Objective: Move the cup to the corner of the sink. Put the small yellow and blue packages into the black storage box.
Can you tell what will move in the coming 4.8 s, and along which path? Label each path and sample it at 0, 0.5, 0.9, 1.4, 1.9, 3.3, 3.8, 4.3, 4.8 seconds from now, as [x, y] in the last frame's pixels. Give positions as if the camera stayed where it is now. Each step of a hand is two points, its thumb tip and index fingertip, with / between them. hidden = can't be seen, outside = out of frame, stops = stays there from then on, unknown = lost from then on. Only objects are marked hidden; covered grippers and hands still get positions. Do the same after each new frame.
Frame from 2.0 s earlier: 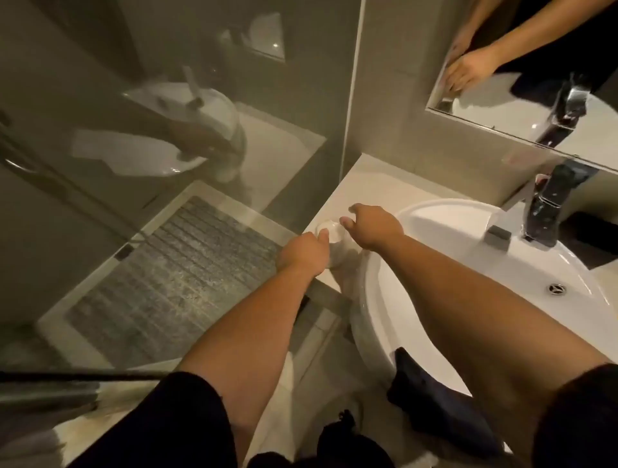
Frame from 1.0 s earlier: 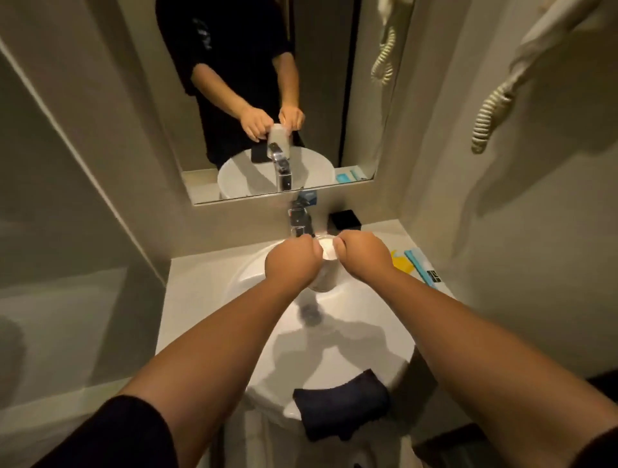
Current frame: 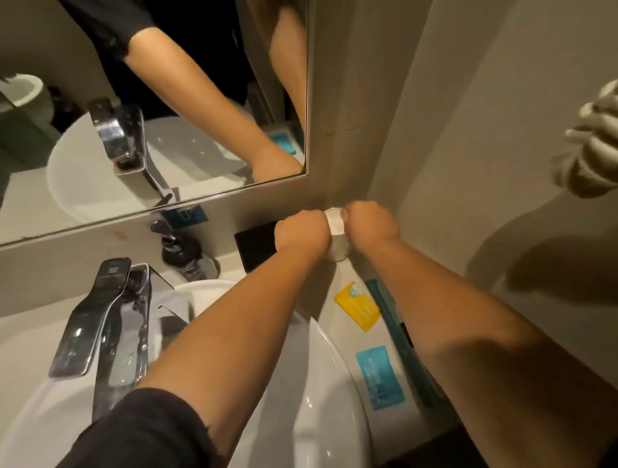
small yellow packet: [357, 305] [357, 305] [365, 311] [366, 299] [306, 280] hidden [253, 241] stops
small blue packet: [380, 377] [380, 377] [373, 367] [391, 334] [320, 312] [263, 245] [254, 258] stops
left hand: [310, 229]/[313, 230] [342, 241]/[331, 243] [353, 292]/[339, 286] [355, 280]/[354, 282] [305, 291]/[311, 292] [245, 227]/[240, 228] [244, 235]/[239, 228] [260, 281]/[238, 256] [268, 315]/[240, 277]
right hand: [352, 214]/[349, 217] [369, 230]/[373, 241] [365, 383]/[388, 375] [392, 331]/[397, 309] [320, 302]/[323, 272] [263, 221]/[263, 221] [268, 225]/[267, 214] [379, 250]/[376, 261] [399, 358]/[398, 327]

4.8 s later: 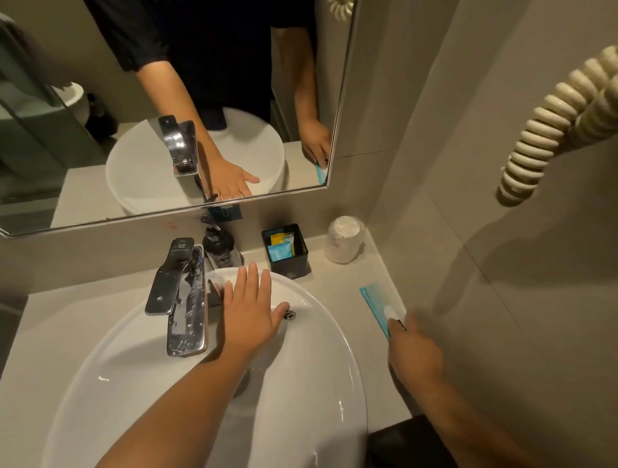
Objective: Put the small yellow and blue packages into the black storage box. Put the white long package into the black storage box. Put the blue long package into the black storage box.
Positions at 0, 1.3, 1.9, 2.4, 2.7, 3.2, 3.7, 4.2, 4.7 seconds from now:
long white package: [395, 319] [295, 195] [284, 227] [279, 232] stops
long blue package: [378, 309] [378, 309] [378, 309] [378, 309] [378, 309] [385, 320] [304, 189] [280, 219] [285, 222]
left hand: [287, 298]/[265, 267] [278, 290]/[266, 273] [269, 232]/[276, 240] [269, 238]/[266, 235] [283, 289]/[266, 261] [283, 291]/[261, 264] [270, 286]/[269, 285] [273, 230]/[273, 232] [275, 229]/[280, 235]
right hand: [394, 347]/[394, 320] [295, 210]/[299, 217] [291, 235]/[289, 241] [297, 233]/[300, 221] [393, 302]/[387, 301] [397, 341]/[401, 337] [311, 200]/[312, 208] [289, 232]/[288, 238] [293, 231]/[292, 242]

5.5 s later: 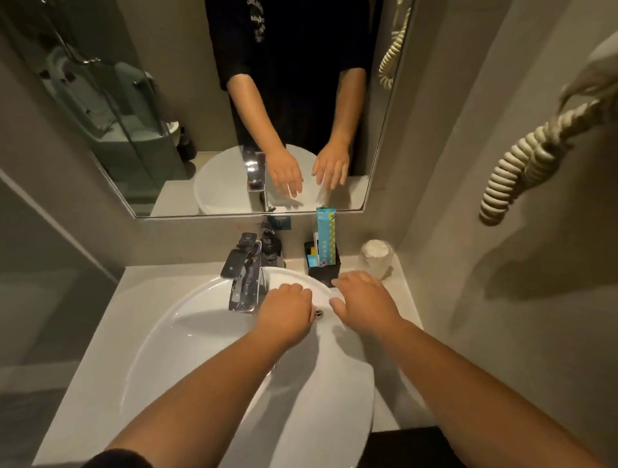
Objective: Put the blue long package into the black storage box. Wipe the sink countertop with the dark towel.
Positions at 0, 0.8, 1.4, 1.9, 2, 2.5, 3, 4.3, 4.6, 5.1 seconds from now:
dark towel: hidden outside outside outside outside [70, 371] [122, 254] outside [39, 467] [169, 272]
left hand: [314, 302]/[305, 295] outside outside outside outside [53, 364]/[71, 353] [109, 273]/[117, 252] outside [24, 463]/[31, 448] [157, 285]/[170, 262]
right hand: [332, 298]/[333, 283] outside outside outside outside [151, 328]/[168, 325] [197, 333]/[204, 298] [194, 338]/[195, 295] [199, 334]/[197, 295] [193, 331]/[198, 293]

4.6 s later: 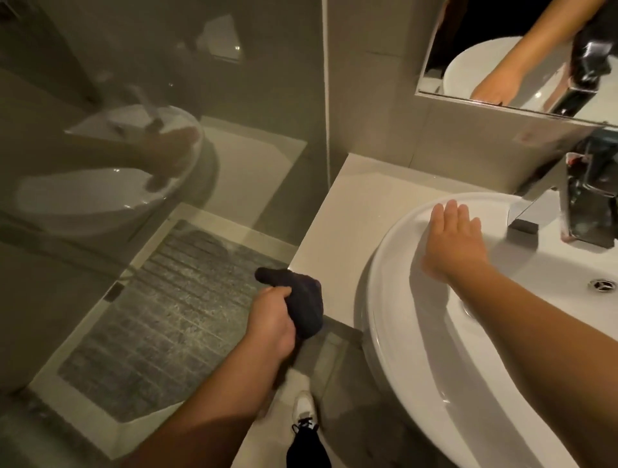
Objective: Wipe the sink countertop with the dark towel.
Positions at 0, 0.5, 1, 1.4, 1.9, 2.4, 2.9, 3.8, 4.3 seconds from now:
dark towel: [299, 301] [400, 172] [366, 224] [330, 299] [346, 443] outside outside outside [492, 465]
left hand: [290, 291]/[296, 282] [384, 182]/[402, 162] [356, 232]/[380, 219] [329, 314]/[353, 293] [338, 427]/[366, 423] outside outside/[524, 416] outside [462, 407]/[458, 390]
right hand: [434, 248]/[443, 206] [426, 243]/[442, 204] [426, 250]/[441, 209] [418, 321]/[427, 280] [452, 416]/[448, 437] outside outside outside [576, 466]/[571, 443]

